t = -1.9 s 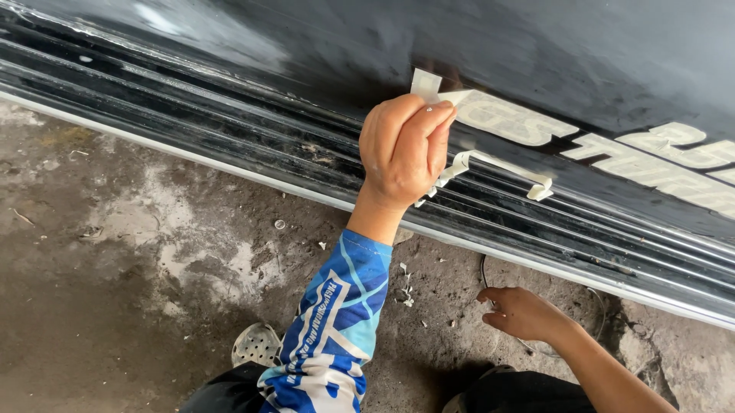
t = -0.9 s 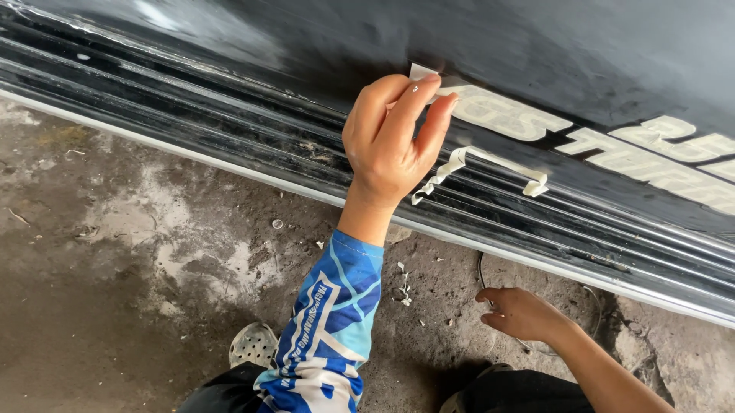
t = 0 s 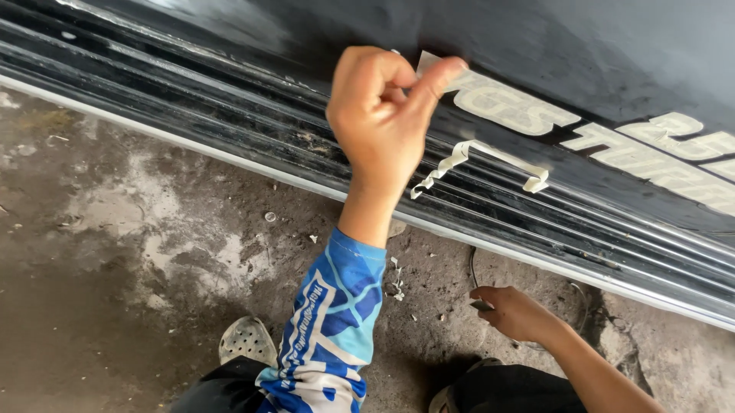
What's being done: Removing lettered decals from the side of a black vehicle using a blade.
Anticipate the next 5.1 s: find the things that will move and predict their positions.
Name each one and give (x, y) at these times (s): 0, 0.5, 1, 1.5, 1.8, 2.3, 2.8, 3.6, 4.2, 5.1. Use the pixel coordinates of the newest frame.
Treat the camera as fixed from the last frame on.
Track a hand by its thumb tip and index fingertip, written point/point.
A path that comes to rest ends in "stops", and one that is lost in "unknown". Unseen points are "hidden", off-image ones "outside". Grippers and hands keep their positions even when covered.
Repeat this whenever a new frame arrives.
thin metal cutter blade: (482, 305) (468, 246) (433, 97) (429, 92) (437, 90) (432, 94) (431, 95) (443, 96) (455, 95) (480, 90)
left hand: (450, 64)/(405, 87) (413, 78)/(378, 93) (427, 96)/(382, 94) (430, 98)/(384, 97) (430, 108)/(386, 95) (432, 110)/(390, 95) (431, 111)/(389, 97) (432, 112)/(390, 99) (433, 114)/(392, 102) (436, 113)/(396, 101)
right hand: (480, 314)/(471, 296) (522, 199)/(518, 180) (454, 101)/(445, 93) (456, 95)/(439, 90) (471, 91)/(453, 88) (459, 97)/(445, 91) (464, 100)/(444, 93) (470, 98)/(462, 101) (471, 100)/(490, 106) (502, 94)/(508, 103)

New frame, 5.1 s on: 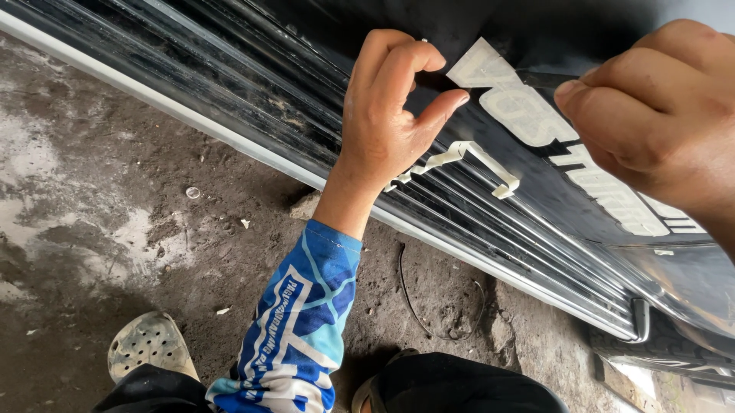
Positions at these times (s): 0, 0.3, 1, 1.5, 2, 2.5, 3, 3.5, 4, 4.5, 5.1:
thin metal cutter blade: (549, 81) (573, 90) (566, 74) (568, 74) (569, 72) (566, 73) (553, 81) (553, 90) (560, 125) (699, 138) hidden
small masking tape scrap: hidden hidden hidden hidden hidden (510, 63) (514, 65) (512, 77) (497, 118) hidden hidden
left hand: (468, 92)/(440, 66) (484, 97)/(462, 78) (503, 113)/(518, 67) (499, 114)/(516, 69) (500, 113)/(517, 68) (497, 113)/(515, 67) (502, 115)/(515, 63) (503, 129)/(513, 77) (520, 141)/(502, 100) (492, 111)/(471, 111) (459, 60)/(467, 31)
right hand: (573, 93)/(579, 104) (588, 103)/(593, 92) (590, 81)/(602, 64) (583, 74)/(602, 62) (588, 75)/(605, 66) (590, 75)/(604, 63) (577, 85)/(589, 70) (576, 97)/(586, 80) (577, 119)/(584, 109) (707, 152)/(725, 155) (620, 168)/(633, 175)

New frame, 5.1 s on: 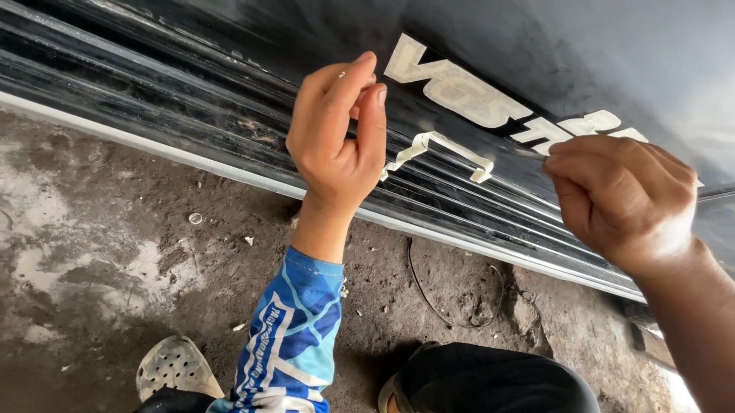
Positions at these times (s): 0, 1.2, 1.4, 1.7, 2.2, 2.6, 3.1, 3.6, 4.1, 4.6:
thin metal cutter blade: hidden (560, 153) (548, 135) (525, 138) (518, 133) (520, 137) (539, 146) (544, 147) stops
left hand: (376, 82)/(370, 58) (443, 86)/(438, 77) (460, 110)/(432, 113) (421, 103)/(415, 78) (409, 100)/(411, 91) (387, 86)/(367, 58) (501, 136)/(468, 73) (496, 138)/(470, 75) (498, 140)/(478, 78) (477, 120)/(470, 64)
right hand: (555, 154)/(563, 160) (573, 153)/(587, 159) (570, 140)/(577, 147) (548, 133)/(556, 142) (542, 129)/(552, 137) (538, 136)/(547, 143) (557, 137)/(569, 142) stops

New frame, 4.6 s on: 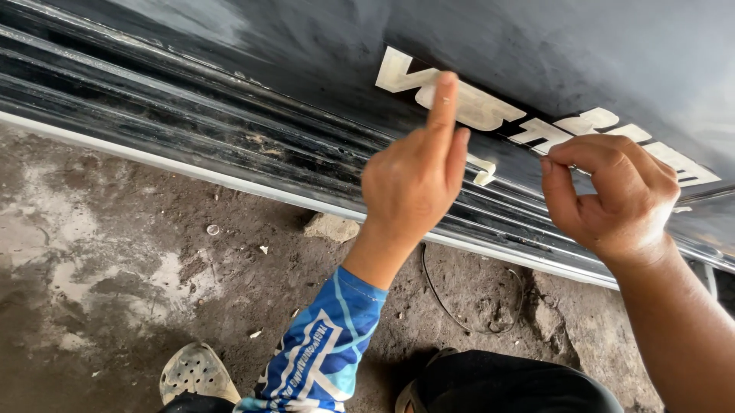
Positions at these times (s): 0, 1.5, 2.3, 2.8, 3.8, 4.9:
thin metal cutter blade: (540, 154) (555, 127) (521, 120) (518, 120) (519, 115) (516, 114)
left hand: (467, 132)/(452, 81) (493, 145)/(495, 97) (485, 148)/(484, 95) (484, 148)/(484, 94) (491, 156)/(497, 99) (495, 162)/(487, 95)
right hand: (554, 145)/(565, 151) (566, 129)/(579, 138) (527, 118)/(538, 134) stops

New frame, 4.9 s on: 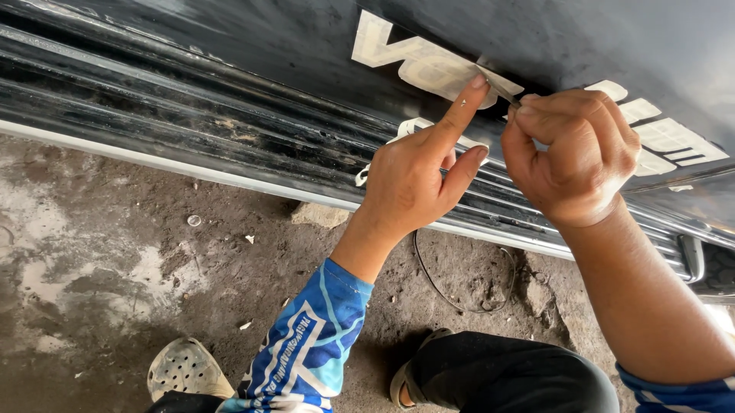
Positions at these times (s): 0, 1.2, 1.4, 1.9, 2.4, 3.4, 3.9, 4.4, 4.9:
thin metal cutter blade: (509, 99) (503, 103) (503, 104) (501, 105) (506, 106) (519, 93) (527, 96) (553, 93) (545, 89)
left hand: (486, 151)/(478, 79) (481, 152)/(480, 78) (476, 151)/(483, 79) (472, 148)/(483, 77) (475, 150)/(481, 79) (473, 148)/(470, 83) (472, 147)/(475, 82) (476, 147)/(492, 102) (481, 145)/(491, 79)
right hand: (522, 98)/(531, 116) (511, 112)/(520, 126) (511, 114)/(520, 128) (511, 114)/(519, 130) (517, 112)/(528, 127) (542, 102)/(569, 126) (556, 96)/(568, 129) (579, 113)/(588, 113) (571, 96)/(580, 97)

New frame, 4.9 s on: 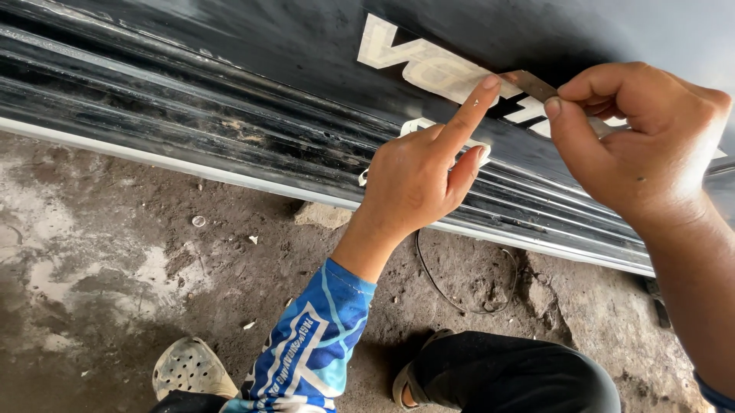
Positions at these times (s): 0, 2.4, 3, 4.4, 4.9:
thin metal cutter blade: (542, 91) hidden (507, 263) (488, 249) (485, 252)
left hand: (480, 146)/(489, 81) (483, 174)/(490, 129) (519, 268)/(511, 258) (444, 113)/(429, 37) (447, 121)/(428, 40)

